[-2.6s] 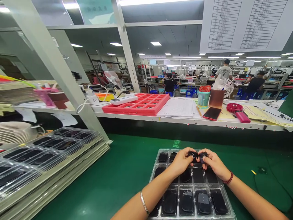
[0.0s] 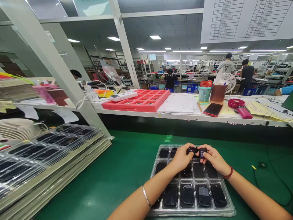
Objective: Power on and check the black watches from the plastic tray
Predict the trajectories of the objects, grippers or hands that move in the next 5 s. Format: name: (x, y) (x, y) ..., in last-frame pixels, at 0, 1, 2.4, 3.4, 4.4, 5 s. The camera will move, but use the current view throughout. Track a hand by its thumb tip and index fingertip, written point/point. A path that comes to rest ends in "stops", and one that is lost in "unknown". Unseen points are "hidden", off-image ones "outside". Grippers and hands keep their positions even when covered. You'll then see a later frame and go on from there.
right hand: (201, 152)/(198, 149) (201, 155)/(197, 148) (202, 155)/(197, 147) (202, 156)/(197, 147) (204, 152)/(199, 143) (201, 155)/(196, 147)

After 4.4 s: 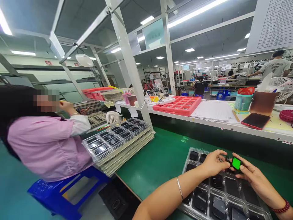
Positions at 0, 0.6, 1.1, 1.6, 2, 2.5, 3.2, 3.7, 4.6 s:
black smartwatch: (226, 160) (227, 160) (227, 160) (227, 159) (225, 160) (231, 165) (228, 167) hidden hidden
black smartwatch: (236, 163) (235, 165) (234, 165) (236, 164) (237, 166) (244, 170) stops
black smartwatch: (190, 169) (190, 169) (190, 169) (190, 169) (190, 169) (190, 169) (189, 183) (212, 155) (209, 158)
black smartwatch: hidden hidden hidden hidden hidden (203, 171) (206, 197) (222, 154) (219, 161)
left hand: (231, 167)/(228, 155) (229, 166)/(229, 157) (229, 166)/(229, 158) (227, 163)/(228, 156) (226, 163)/(228, 157) (236, 178)/(235, 175) (189, 190)/(191, 186) (210, 154)/(213, 149) (209, 157)/(211, 151)
right hand: (240, 165)/(234, 154) (236, 167)/(230, 158) (236, 168)/(230, 158) (237, 165)/(232, 156) (237, 168)/(232, 159) (252, 185)/(247, 184) (205, 204)/(202, 201) (224, 156)/(221, 148) (221, 162)/(216, 154)

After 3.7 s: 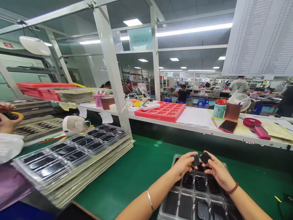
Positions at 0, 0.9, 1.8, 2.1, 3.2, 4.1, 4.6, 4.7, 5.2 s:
black smartwatch: (195, 160) (193, 163) (192, 166) stops
black smartwatch: (205, 158) (202, 165) (205, 167) stops
left hand: (195, 158)/(197, 154) (194, 162)/(195, 156) (195, 166)/(196, 160) (194, 167)/(197, 162) (195, 165)/(196, 163) (192, 169)/(196, 160) (193, 163)/(196, 160) (192, 162)/(195, 160) (194, 168)/(196, 160)
right hand: (207, 159)/(204, 152) (205, 164)/(200, 158) (203, 168)/(200, 163) (202, 167)/(200, 165) (203, 165)/(200, 165) (202, 172)/(198, 163) (203, 166)/(199, 165) (204, 163)/(200, 164) (202, 169)/(199, 164)

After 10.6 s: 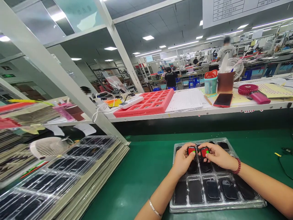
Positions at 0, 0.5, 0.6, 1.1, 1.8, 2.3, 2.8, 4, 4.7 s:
left hand: (196, 153)/(196, 146) (196, 151)/(197, 152) (195, 150)/(196, 151) (192, 148)/(194, 147) (197, 154)/(195, 145) (196, 150)/(197, 149) (195, 151)/(197, 146) (195, 155)/(194, 145) (197, 155)/(192, 141)
right hand: (206, 157)/(198, 149) (204, 153)/(200, 153) (204, 151)/(201, 153) (205, 149)/(200, 148) (206, 156)/(200, 147) (206, 154)/(203, 152) (206, 152)/(203, 150) (207, 155)/(199, 147) (206, 156)/(200, 139)

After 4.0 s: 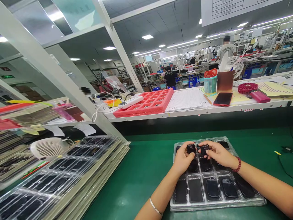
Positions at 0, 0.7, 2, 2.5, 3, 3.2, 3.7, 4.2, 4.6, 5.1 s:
left hand: (195, 154)/(194, 144) (196, 155)/(192, 140) (197, 153)/(196, 143) (197, 154)/(197, 144) (197, 155)/(197, 146) (197, 155)/(197, 146) (197, 152)/(198, 148) (196, 154)/(197, 144) (194, 158)/(193, 143) outside/(254, 219)
right hand: (206, 154)/(199, 146) (205, 156)/(200, 138) (205, 156)/(201, 148) (205, 156)/(201, 148) (207, 155)/(200, 148) (206, 155)/(201, 149) (205, 153)/(200, 149) (207, 156)/(201, 150) (207, 158)/(200, 149) (207, 156)/(201, 147)

